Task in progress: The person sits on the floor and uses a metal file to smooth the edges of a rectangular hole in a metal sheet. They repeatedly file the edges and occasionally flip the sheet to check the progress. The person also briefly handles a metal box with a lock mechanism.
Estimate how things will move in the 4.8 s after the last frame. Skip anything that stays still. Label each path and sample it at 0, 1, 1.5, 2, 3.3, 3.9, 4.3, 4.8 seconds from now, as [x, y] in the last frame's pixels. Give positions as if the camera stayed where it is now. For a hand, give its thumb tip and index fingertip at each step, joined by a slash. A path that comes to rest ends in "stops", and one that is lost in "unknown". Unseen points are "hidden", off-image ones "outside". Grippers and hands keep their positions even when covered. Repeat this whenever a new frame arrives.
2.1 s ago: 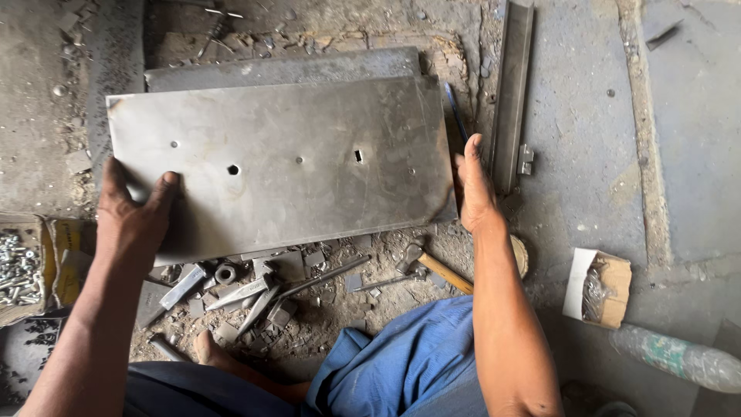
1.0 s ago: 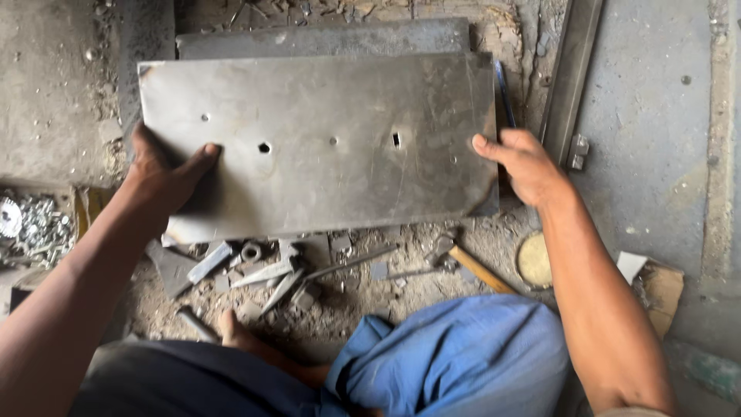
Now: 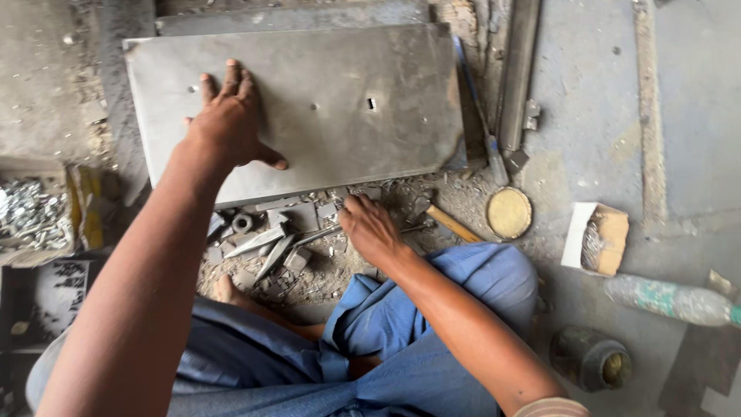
pointed round steel rod: [332, 231] [453, 116] [408, 98] [358, 134] [410, 103] [438, 83] [427, 87] [366, 142]
left hand: [284, 173]/[240, 66] [392, 157]/[344, 84] [391, 151]/[346, 86] [362, 155]/[347, 87] [392, 151]/[347, 91] [395, 149]/[348, 89] [393, 149]/[346, 88] [361, 154]/[347, 94]
right hand: [354, 218]/[353, 219] [467, 120]/[481, 103] [410, 103]/[426, 82] [341, 154]/[344, 135] [405, 107]/[404, 94] [453, 75]/[449, 71] [428, 85]/[429, 73] [349, 154]/[352, 137]

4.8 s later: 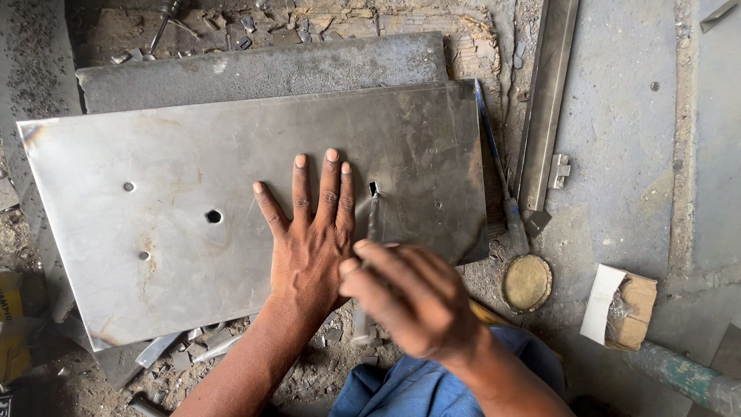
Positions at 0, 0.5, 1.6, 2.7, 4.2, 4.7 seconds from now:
pointed round steel rod: [368, 264] [339, 258] [402, 260] [346, 265] [475, 232] [383, 269]
left hand: [356, 237]/[340, 166] [366, 227]/[345, 164] [396, 252]/[336, 166] [363, 238]/[340, 173] [397, 249]/[339, 171] [378, 246]/[335, 172]
right hand: [347, 283]/[351, 263] [313, 277]/[317, 259] [389, 286]/[402, 262] [318, 288]/[312, 264] [481, 248]/[492, 211] [363, 292]/[373, 267]

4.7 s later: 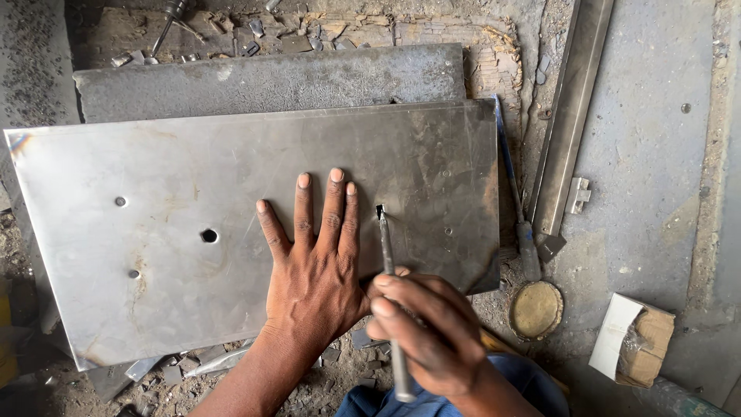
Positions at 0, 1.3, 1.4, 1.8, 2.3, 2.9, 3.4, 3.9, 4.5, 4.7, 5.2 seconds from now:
pointed round steel rod: [393, 303] [349, 299] [345, 294] [404, 290] [421, 293] [454, 309] [470, 291] [428, 287] [468, 225] [463, 196] [437, 189]
left hand: [387, 267]/[347, 189] [369, 251]/[350, 188] [368, 251]/[351, 188] [404, 275]/[349, 187] [408, 276]/[350, 188] [406, 276]/[351, 187] [405, 274]/[349, 188] [404, 275]/[347, 188] [379, 204]/[401, 175] [382, 198]/[397, 182] [391, 220]/[396, 200]
right hand: [370, 324]/[382, 303] [326, 319]/[316, 304] [324, 310]/[312, 294] [388, 303]/[400, 276] [408, 312]/[420, 282] [449, 330]/[457, 298] [471, 304]/[475, 276] [418, 304]/[428, 276] [464, 227]/[470, 196] [453, 193]/[457, 160] [412, 197]/[424, 162]

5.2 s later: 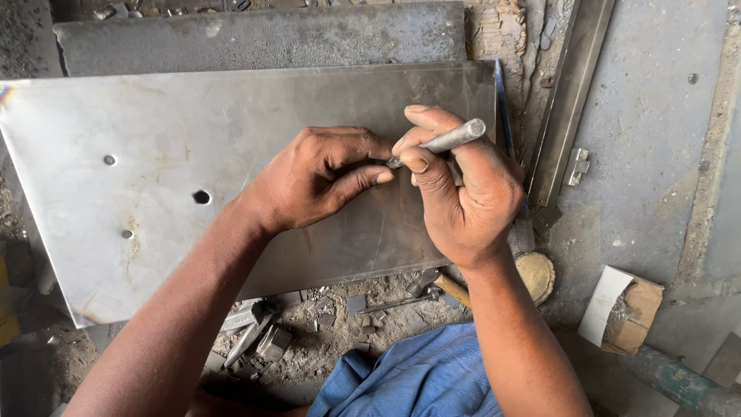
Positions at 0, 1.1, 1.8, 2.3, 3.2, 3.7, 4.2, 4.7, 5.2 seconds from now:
pointed round steel rod: [434, 145] [271, 25] [283, 29] [275, 27] [279, 28] [283, 25] [280, 24] [278, 28] [279, 31]
blue metal file with grey handle: [508, 139] [544, 92] [647, 172] [591, 189] [527, 184] [518, 178] [519, 179] [540, 177] [554, 177]
left hand: [387, 180]/[392, 160] [328, 94]/[319, 72] [316, 87]/[312, 68] [317, 89]/[313, 66] [323, 93]/[319, 72] stops
right hand: [407, 150]/[420, 114] [544, 166]/[563, 148] outside outside/[675, 131] [583, 137]/[560, 114] [539, 120]/[538, 120] [537, 156]/[539, 125] [534, 174]/[545, 115] [576, 189]/[559, 124]

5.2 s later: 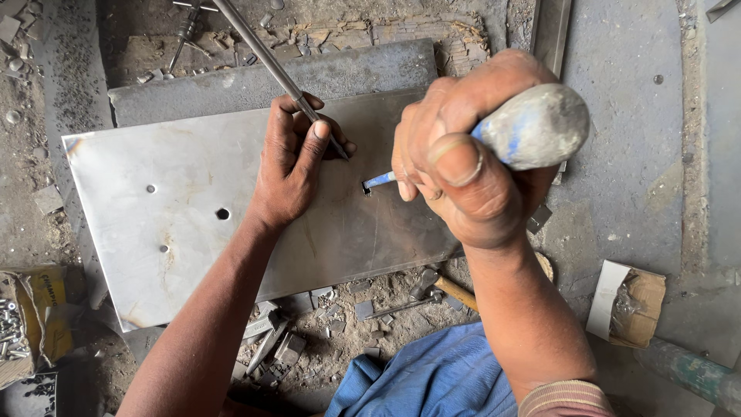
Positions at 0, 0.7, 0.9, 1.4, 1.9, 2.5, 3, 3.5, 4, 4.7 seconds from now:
pointed round steel rod: [285, 80] [285, 84] [286, 85] [283, 85] [281, 78] [285, 80] [295, 76] [302, 57] [342, 69] [230, 183]
blue metal file with grey handle: [449, 156] [452, 150] [450, 150] [452, 149] [433, 149] [519, 150] [559, 141] [507, 96] [456, 52] [456, 52]
left hand: [322, 126]/[318, 106] [322, 128]/[318, 108] [322, 128]/[318, 108] [320, 129]/[316, 111] [322, 126]/[317, 108] [324, 127]/[320, 109] [330, 130]/[324, 113] [328, 111]/[326, 97] [365, 131]/[353, 89] [386, 151]/[371, 87]
right hand: [458, 161]/[462, 124] [480, 146]/[465, 121] [472, 154]/[456, 127] [483, 146]/[469, 111] [416, 176]/[424, 122] [548, 94]/[540, 86] [529, 17]/[558, 31] unknown

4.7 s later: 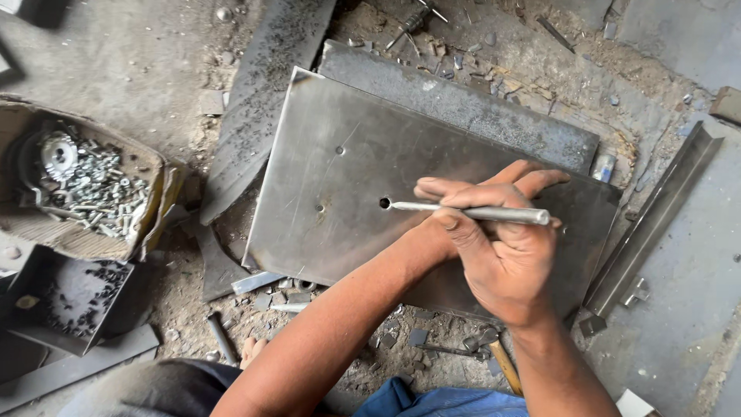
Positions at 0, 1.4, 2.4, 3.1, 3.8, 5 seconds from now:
pointed round steel rod: [467, 212] [429, 223] [423, 220] [450, 220] [421, 227] [477, 219]
left hand: [548, 235]/[563, 178] [553, 240]/[563, 204] [560, 240]/[575, 208] [550, 244]/[571, 213] [567, 244]/[578, 214] [548, 246]/[563, 215]
right hand: [445, 216]/[450, 202] [416, 236]/[416, 217] [411, 224]/[416, 206] [433, 234]/[437, 213] [414, 235]/[417, 214] [457, 223]/[463, 199]

